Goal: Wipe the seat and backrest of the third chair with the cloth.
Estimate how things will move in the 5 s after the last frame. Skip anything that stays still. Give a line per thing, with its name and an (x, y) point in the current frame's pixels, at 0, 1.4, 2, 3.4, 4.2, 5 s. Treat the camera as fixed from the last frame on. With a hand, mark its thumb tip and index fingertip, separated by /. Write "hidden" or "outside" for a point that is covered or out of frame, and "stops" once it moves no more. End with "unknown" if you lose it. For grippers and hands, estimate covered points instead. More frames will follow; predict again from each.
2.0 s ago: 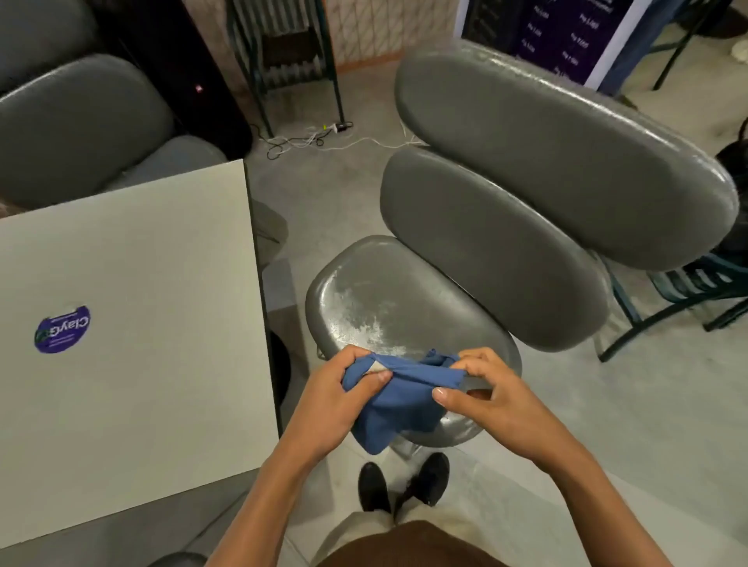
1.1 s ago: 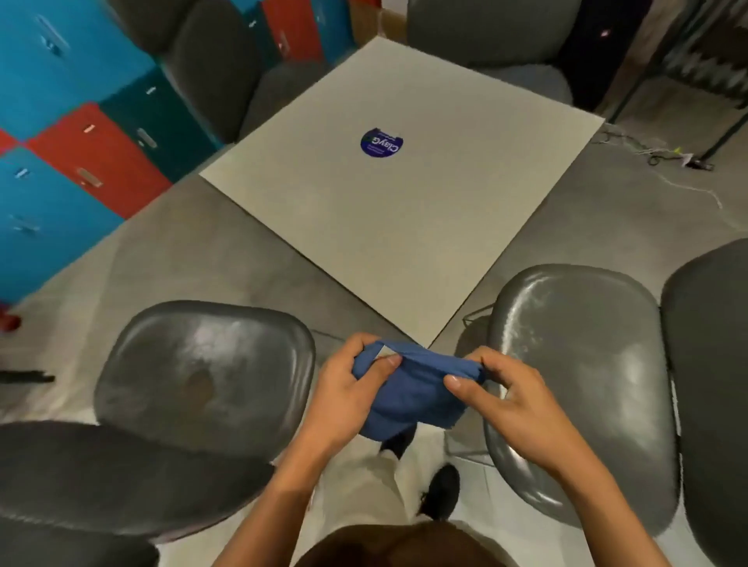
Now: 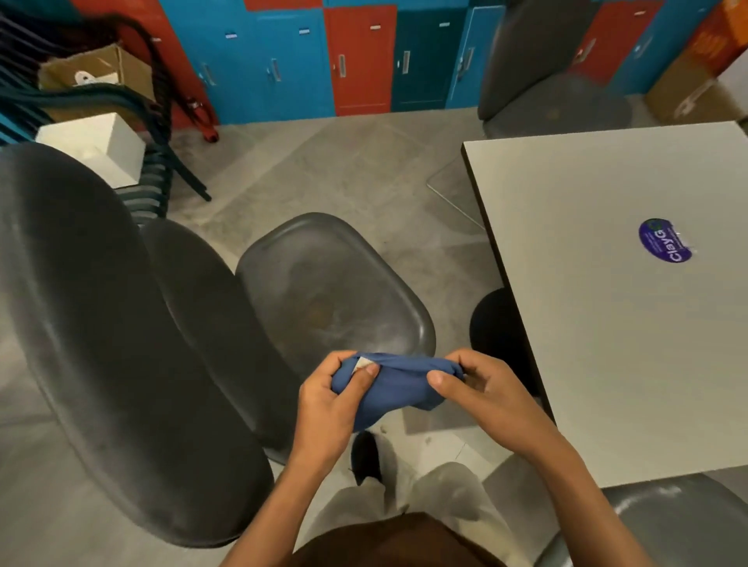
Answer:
blue cloth: (395, 386) outside outside outside (68, 17) (213, 61)
left hand: (369, 363)/(370, 361) outside outside outside (103, 8)/outside (248, 68)/(249, 65)
right hand: (431, 372)/(436, 384) outside outside outside (93, 7)/(53, 1) (217, 64)/(192, 62)

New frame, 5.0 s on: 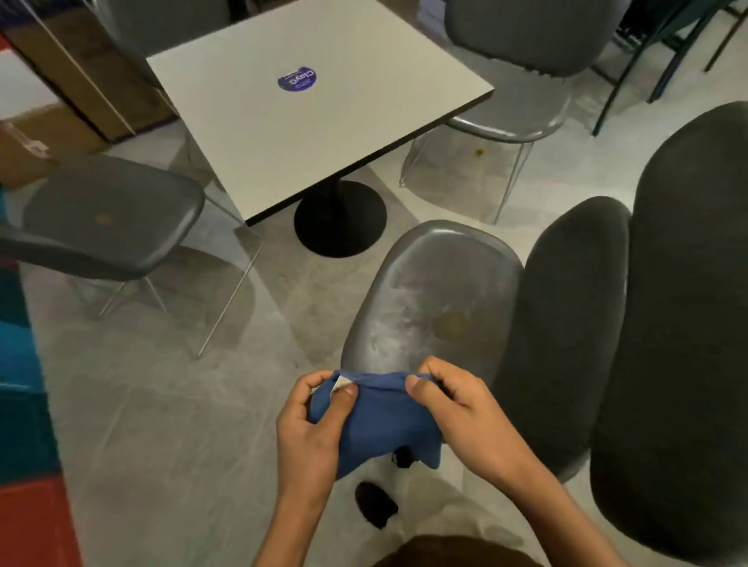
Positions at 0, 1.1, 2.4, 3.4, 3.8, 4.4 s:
blue cloth: (381, 419) (373, 267) (407, 306) (419, 301) (448, 304) (490, 303)
left hand: (348, 382)/(346, 378) (382, 261)/(388, 263) (417, 291)/(418, 292) (417, 313)/(434, 306) (445, 321)/(461, 314) (491, 323)/(505, 316)
right hand: (406, 376)/(431, 407) (389, 259)/(384, 273) (422, 321)/(414, 330) (425, 360)/(445, 367) (435, 358)/(457, 366) (434, 360)/(456, 368)

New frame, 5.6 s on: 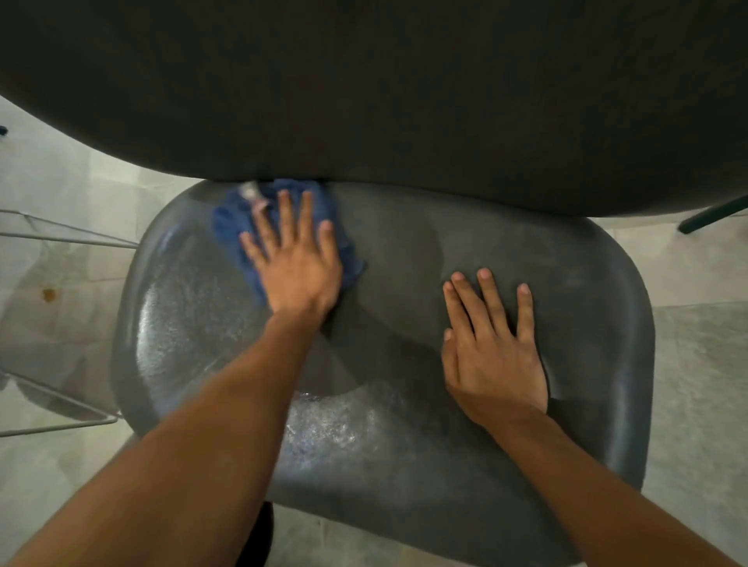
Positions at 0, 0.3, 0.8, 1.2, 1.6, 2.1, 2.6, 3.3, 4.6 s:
blue cloth: (284, 236) (352, 274) (179, 244) (162, 290) (351, 334) (342, 274) (377, 330) (459, 297) (573, 312)
left hand: (320, 227)/(299, 201) (375, 287)/(374, 249) (181, 243)/(164, 218) (187, 284)/(159, 264) (384, 358)/(381, 314) (381, 273)/(365, 238) (397, 343)/(388, 300) (504, 308)/(486, 261) (376, 411)/(354, 370)
right hand: (452, 329)/(456, 282) (453, 330)/(459, 282) (443, 331)/(449, 280) (440, 331)/(452, 280) (444, 329)/(450, 279) (505, 403)/(513, 351) (576, 402)/(594, 347) (606, 454)/(635, 398) (515, 336)/(529, 279)

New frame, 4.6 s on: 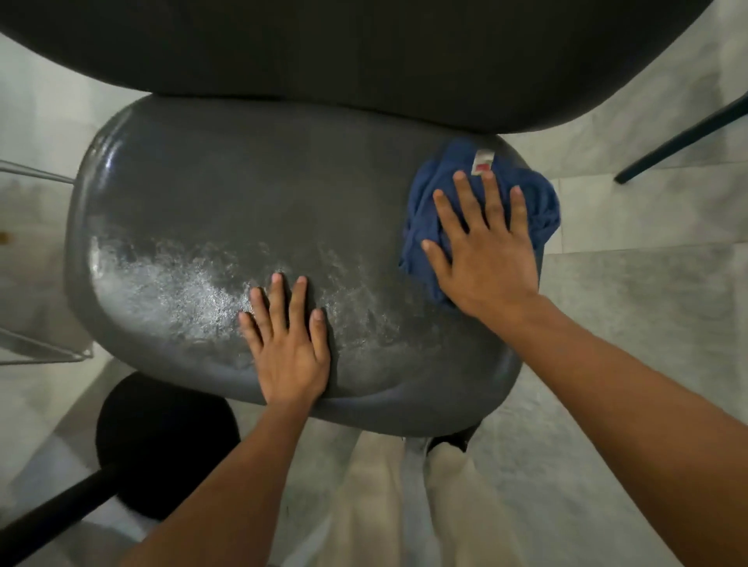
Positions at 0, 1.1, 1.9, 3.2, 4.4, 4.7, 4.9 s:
blue cloth: (479, 220) (447, 360) (444, 327) (293, 306) (189, 320) (343, 341) (252, 340)
left hand: (313, 311)/(295, 279) (312, 312)/(295, 280) (478, 364)/(466, 314) (316, 293)/(292, 261) (222, 316)/(205, 289) (373, 369)/(378, 330) (269, 350)/(261, 314)
right hand: (430, 240)/(448, 193) (409, 373)/(438, 328) (485, 374)/(501, 330) (452, 329)/(464, 282) stops

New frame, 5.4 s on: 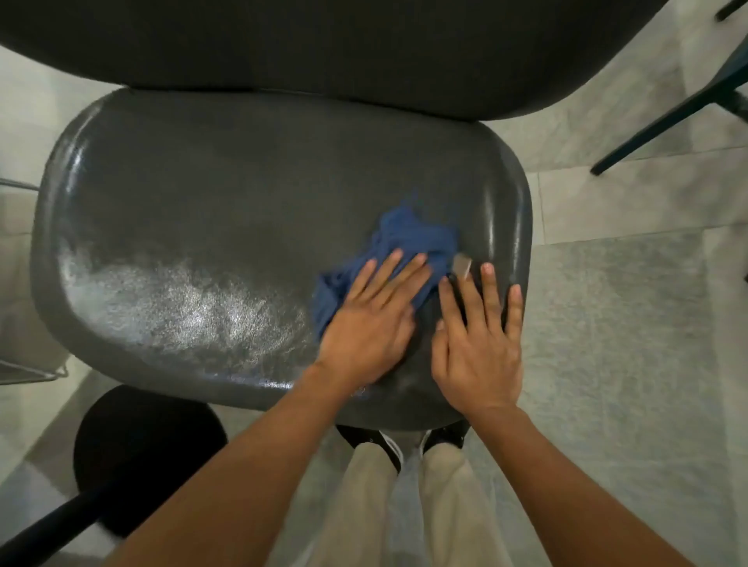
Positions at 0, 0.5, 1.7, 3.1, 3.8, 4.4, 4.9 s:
blue cloth: (389, 271) (390, 261) (353, 270) (287, 421) hidden hidden hidden
left hand: (402, 310)/(415, 270) (424, 279)/(427, 237) (396, 275)/(389, 239) (188, 409)/(211, 379) unknown
right hand: (447, 320)/(456, 273) (459, 317)/(473, 268) (463, 322)/(465, 273) (361, 417)/(353, 391) unknown

